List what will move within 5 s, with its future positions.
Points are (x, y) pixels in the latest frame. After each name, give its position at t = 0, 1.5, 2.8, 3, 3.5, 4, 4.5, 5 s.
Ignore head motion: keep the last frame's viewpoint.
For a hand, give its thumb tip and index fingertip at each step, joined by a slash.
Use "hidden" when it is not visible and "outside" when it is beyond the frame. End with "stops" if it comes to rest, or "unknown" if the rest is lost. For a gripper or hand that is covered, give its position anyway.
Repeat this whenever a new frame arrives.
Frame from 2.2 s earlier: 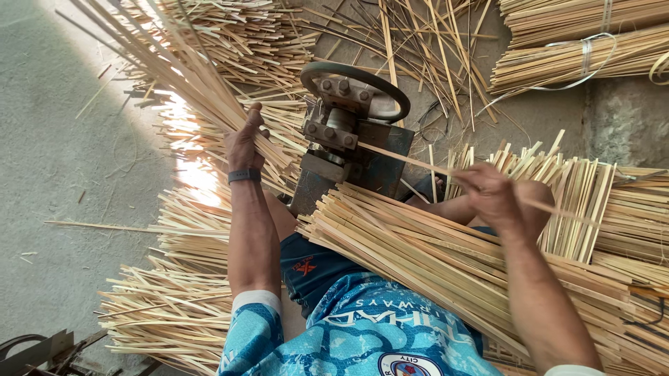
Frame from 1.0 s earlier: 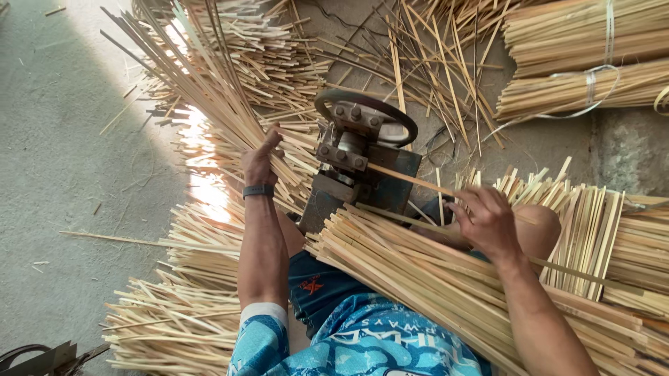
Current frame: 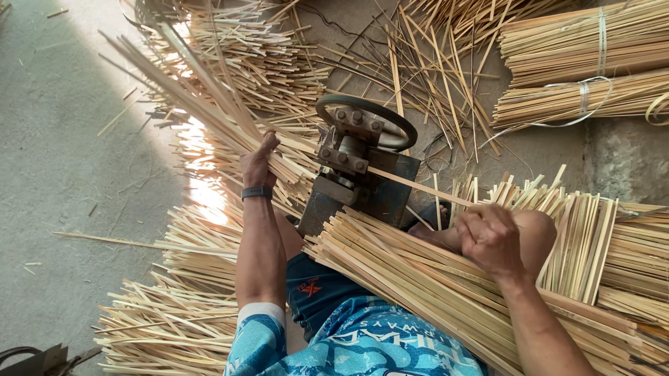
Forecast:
bunch of pale bamboo strips: (209, 110) (187, 265) (210, 244) stops
small bunch of bamboo strips: hidden hidden hidden (315, 135) (297, 128) (268, 127) (269, 121) (235, 126)
thin bamboo strip: hidden hidden hidden hidden (487, 241) (468, 206) (303, 135) hidden
thin bamboo strip: hidden hidden hidden hidden hidden hidden (488, 239) (498, 227)
left hand: (271, 135)/(267, 128) (255, 274)/(227, 284) (279, 163)/(268, 154) (299, 126)/(296, 120) (288, 117)/(298, 113) (289, 123)/(292, 122) (273, 118)/(291, 119) (238, 132)/(259, 131)
right hand: (456, 222)/(460, 215) (480, 261)/(478, 253) (471, 212)/(471, 206) (449, 225)/(452, 215) (492, 241)/(491, 239) (453, 206)/(456, 192) (487, 245)/(485, 240) (509, 228)/(511, 226)

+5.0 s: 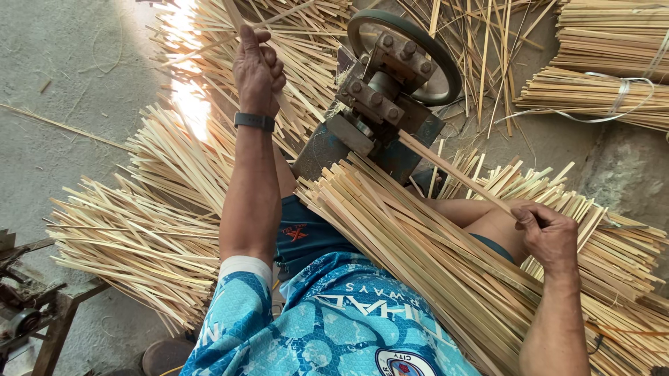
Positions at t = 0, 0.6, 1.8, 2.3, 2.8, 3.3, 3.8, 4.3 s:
small bunch of bamboo strips: (238, 23) (259, 29) (238, 16) (287, 33) (242, 7) (252, 15) (289, 9) (236, 9)
thin bamboo strip: (502, 206) (498, 189) hidden hidden hidden hidden hidden hidden
thin bamboo strip: hidden hidden (498, 191) (349, 87) hidden hidden hidden hidden
thin bamboo strip: hidden hidden hidden hidden (478, 231) (499, 194) (349, 77) hidden
thin bamboo strip: hidden hidden hidden hidden hidden hidden (484, 212) (498, 196)
left hand: (242, 30)/(267, 38) (277, 39)/(288, 49) (254, 23)/(275, 31) (304, 38)/(313, 52) (263, 20)/(280, 31) (287, 41)/(287, 50) (306, 25)/(317, 40) (257, 25)/(270, 36)
right hand: (514, 209)/(515, 207) (517, 200)/(522, 205) (499, 189)/(498, 188) (463, 229)/(462, 225) (477, 232)/(474, 229) (499, 191)/(501, 190) (474, 207)/(484, 198) (500, 195)/(499, 194)

